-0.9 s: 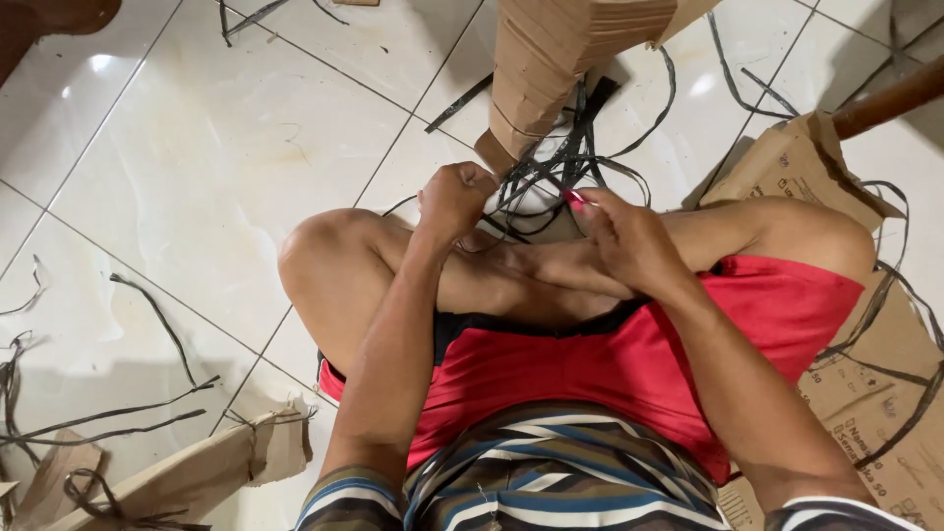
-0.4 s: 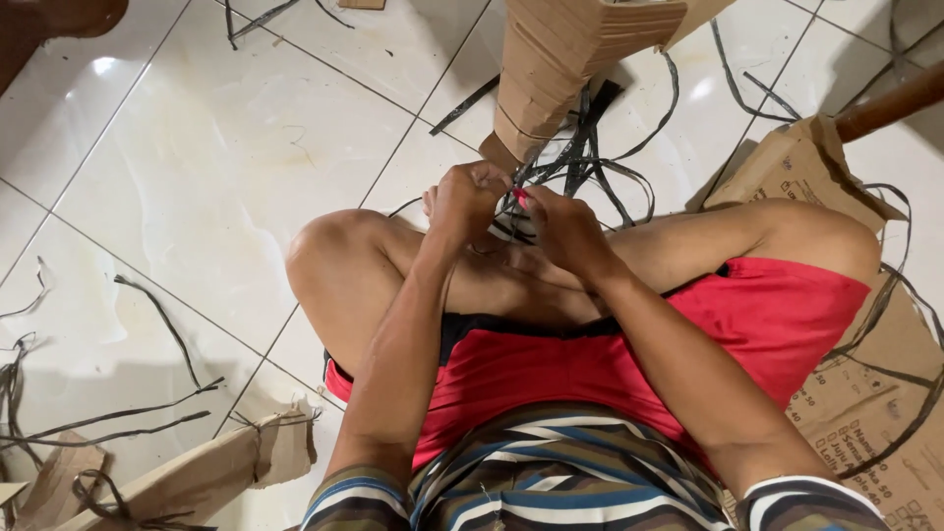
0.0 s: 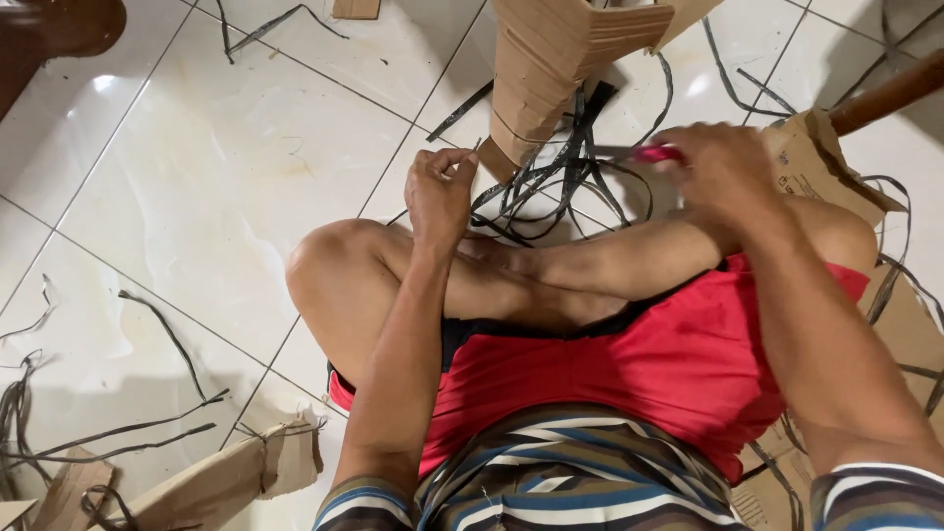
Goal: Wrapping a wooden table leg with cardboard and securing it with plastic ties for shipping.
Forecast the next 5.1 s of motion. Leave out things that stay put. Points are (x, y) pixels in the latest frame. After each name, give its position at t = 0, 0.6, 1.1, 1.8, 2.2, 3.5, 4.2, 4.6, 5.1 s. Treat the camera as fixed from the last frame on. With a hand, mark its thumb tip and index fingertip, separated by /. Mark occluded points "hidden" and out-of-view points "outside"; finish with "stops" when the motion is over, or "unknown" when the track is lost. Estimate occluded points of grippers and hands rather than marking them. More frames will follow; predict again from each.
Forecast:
pink-handled scissors: (646, 153) hidden hidden (756, 179) stops
black plastic tie: (475, 150) (523, 146) (583, 121) (530, 62) (500, 30) (516, 158) (526, 164) (526, 173) (527, 148)
left hand: (472, 157)/(475, 157) (528, 157)/(529, 158) (483, 120)/(488, 124) (480, 47)/(478, 3) (486, 51)/(491, 65) (506, 129)/(527, 133) (520, 132)/(528, 144) stops
right hand: (662, 165)/(654, 151) (710, 157)/(718, 117) (683, 111)/(670, 134) (634, 57)/(621, 56) (613, 80)/(609, 85) (523, 196)/(517, 197) (541, 175)/(538, 184) (543, 199)/(541, 205) (543, 154)/(529, 125)

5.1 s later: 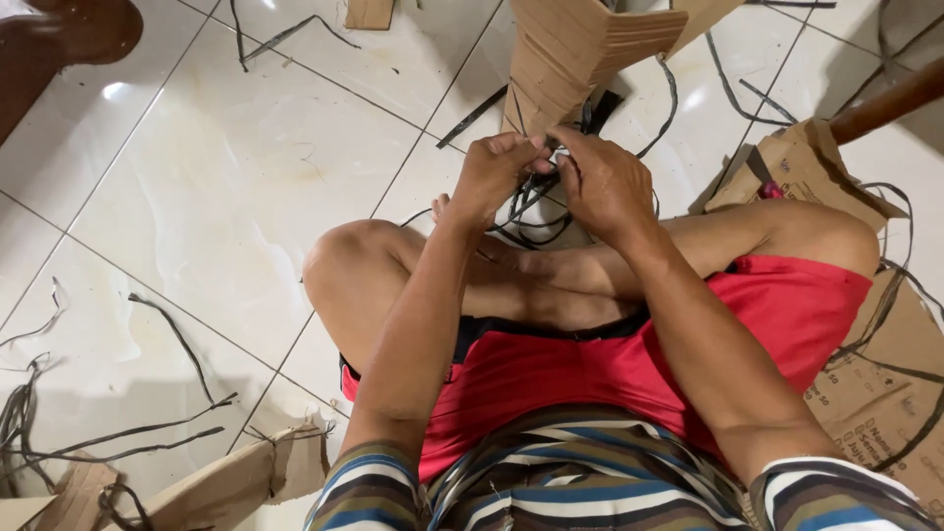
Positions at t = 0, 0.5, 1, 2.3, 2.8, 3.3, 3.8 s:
black plastic tie: (549, 150) (543, 134) (567, 116) (568, 122) (559, 115) (550, 130) (548, 122)
left hand: (542, 137)/(547, 151) (556, 140)/(557, 129) (522, 112)/(525, 128) (554, 119)/(553, 114) (557, 134)/(549, 117) (542, 130)/(543, 153) (547, 130)/(548, 132)
right hand: (566, 156)/(552, 128) (560, 124)/(551, 139) (692, 89)/(679, 99) (587, 158)/(569, 129) (559, 176)/(561, 123) (558, 145)/(549, 143) (569, 135)/(558, 124)

